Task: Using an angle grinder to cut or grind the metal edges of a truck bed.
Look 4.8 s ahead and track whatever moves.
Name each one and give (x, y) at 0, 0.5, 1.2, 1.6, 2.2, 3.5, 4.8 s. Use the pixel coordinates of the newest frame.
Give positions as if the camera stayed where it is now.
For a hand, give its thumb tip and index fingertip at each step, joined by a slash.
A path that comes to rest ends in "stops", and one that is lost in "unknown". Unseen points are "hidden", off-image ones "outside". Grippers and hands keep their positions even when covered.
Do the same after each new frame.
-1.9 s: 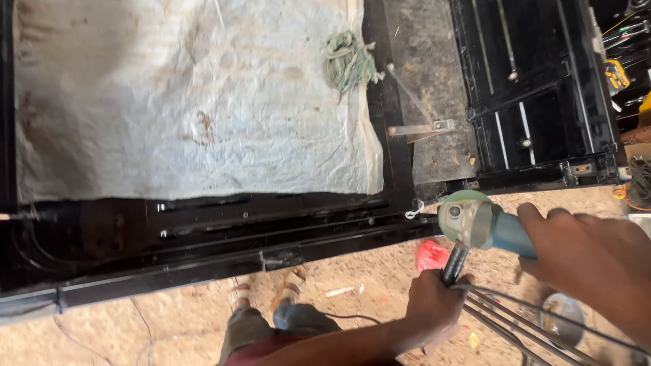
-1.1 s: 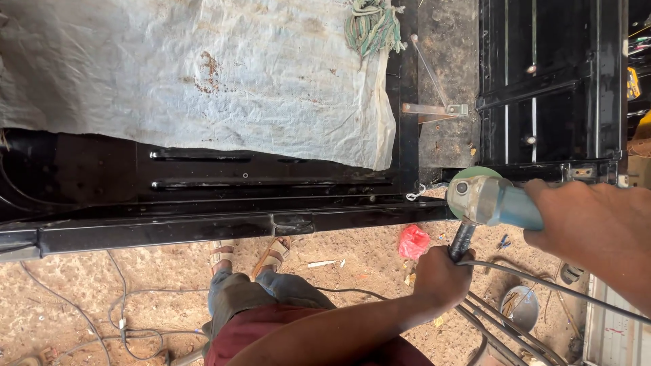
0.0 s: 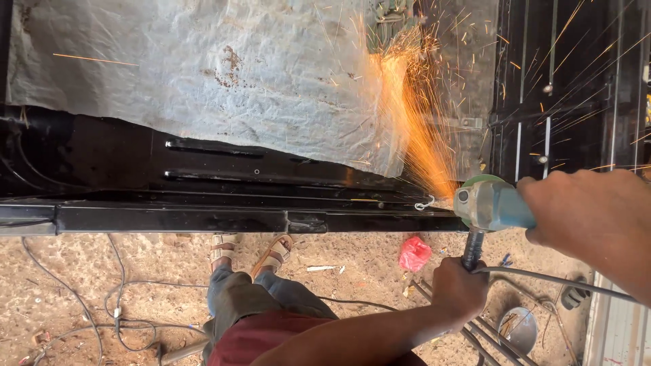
blue angle grinder with green disc: (503, 206) (487, 196) (505, 225) (509, 230) (520, 229) (500, 247) (570, 298)
left hand: (483, 266)/(482, 287) (475, 264)/(475, 280) (471, 280)/(470, 296) (467, 294)/(458, 306) (471, 309)/(457, 314) (457, 309)/(448, 318) (475, 345)/(461, 305)
right hand: (535, 240)/(539, 207) (512, 225)/(522, 198) (535, 263)/(540, 228) (543, 266)/(546, 227) (555, 259)/(560, 224) (533, 284)/(542, 251) (594, 313)/(622, 281)

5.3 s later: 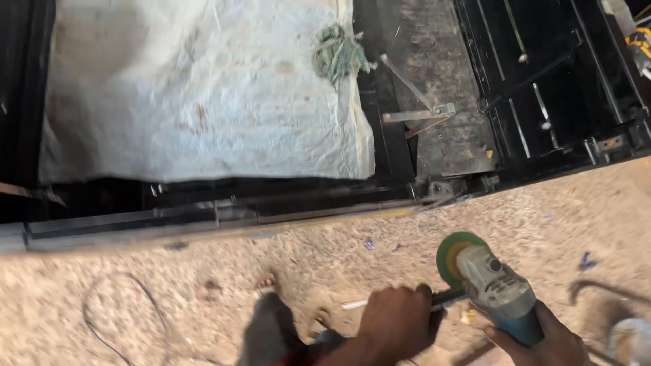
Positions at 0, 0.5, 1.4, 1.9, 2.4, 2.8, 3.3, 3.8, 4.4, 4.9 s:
blue angle grinder with green disc: (512, 310) (500, 273) (489, 250) (488, 248) (484, 250) (486, 251) (487, 249) (489, 246) (495, 261) (494, 242)
left hand: (441, 317)/(417, 307) (448, 300)/(427, 301) (454, 285)/(440, 302) (453, 289)/(437, 306) (448, 293)/(433, 310) (452, 293)/(436, 311) (453, 291)/(436, 308) (456, 288)/(438, 304) (460, 296)/(443, 312) (455, 278)/(438, 292)
right hand: (491, 330)/(517, 301) (485, 299)/(496, 273) (495, 274)/(489, 237) (499, 277)/(486, 239) (494, 281)/(484, 238) (494, 281)/(487, 243) (495, 281)/(486, 236) (496, 278)/(490, 239) (500, 291)/(494, 252) (500, 273)/(504, 242)

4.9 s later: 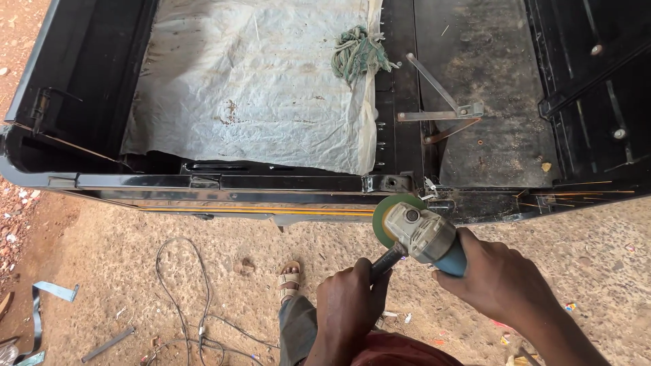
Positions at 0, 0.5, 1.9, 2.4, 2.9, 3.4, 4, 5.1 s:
blue angle grinder with green disc: (444, 247) (443, 245) (555, 243) (559, 188) (473, 124) (465, 205) (459, 215) (458, 217)
left hand: (387, 275)/(367, 284) (389, 274)/(369, 286) (478, 252)/(451, 257) (476, 211)/(453, 220) (439, 174)/(422, 188) (474, 261)/(469, 279) (474, 270)/(457, 279) (467, 275)/(468, 291)
right hand: (439, 280)/(464, 251) (440, 278)/(458, 238) (536, 271)/(560, 239) (550, 220)/(559, 178) (477, 156)/(476, 123) (493, 210)/(454, 184) (486, 224)/(451, 194) (487, 230)/(459, 202)

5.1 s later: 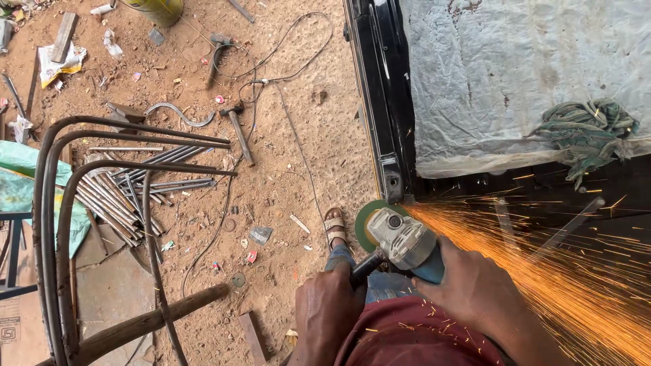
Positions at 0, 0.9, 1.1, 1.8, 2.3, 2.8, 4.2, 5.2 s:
blue angle grinder with green disc: (422, 254) (461, 253) (493, 241) (482, 217) (483, 217) (482, 215) (472, 201) (471, 195)
left hand: (361, 276)/(347, 280) (392, 265)/(376, 269) (411, 250)/(399, 250) (419, 230)/(398, 235) (420, 233)/(400, 235) (419, 229)/(399, 233) (430, 214)/(389, 219) (426, 211)/(394, 214)
right hand: (415, 287)/(441, 252) (450, 280)/(481, 254) (480, 270)/(515, 253) (481, 245)/(514, 224) (484, 244)/(515, 225) (484, 242)/(514, 227) (470, 229)/(502, 182) (470, 225)/(499, 178)

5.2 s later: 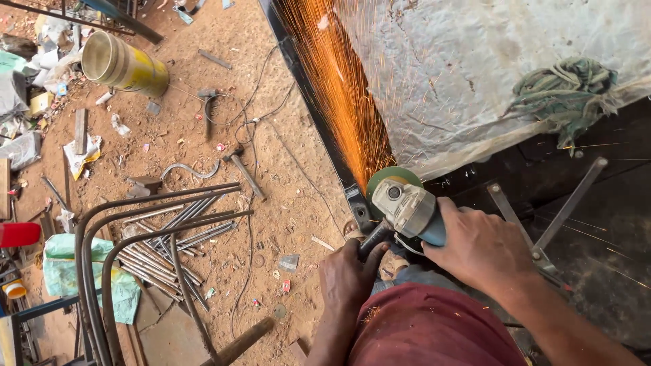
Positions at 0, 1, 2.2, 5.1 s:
blue angle grinder with green disc: (425, 220) (414, 205) (420, 211) hidden
left hand: (387, 245)/(364, 252) (383, 240)/(364, 250) (387, 244)/(366, 259) (121, 115)/(156, 92)
right hand: (426, 251)/(445, 197) (420, 234)/(441, 200) (422, 241)/(440, 198) unknown

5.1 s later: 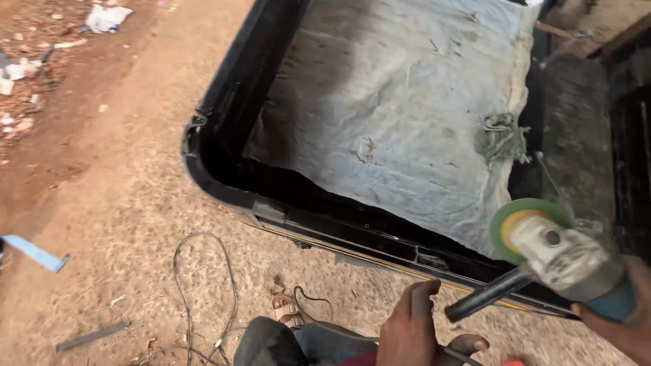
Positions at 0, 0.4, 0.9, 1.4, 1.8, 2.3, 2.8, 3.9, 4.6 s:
blue angle grinder with green disc: hidden (537, 255) (503, 242) (499, 239) (493, 236) (493, 240) (495, 237) (459, 217) (453, 220)
left hand: (484, 338)/(437, 291) (480, 295)/(463, 315) (462, 295)/(449, 313) (457, 290)/(443, 309) (454, 288)/(439, 307) (459, 295)/(448, 309) (465, 294)/(458, 311) (465, 296)/(458, 313) (457, 291)/(456, 305)

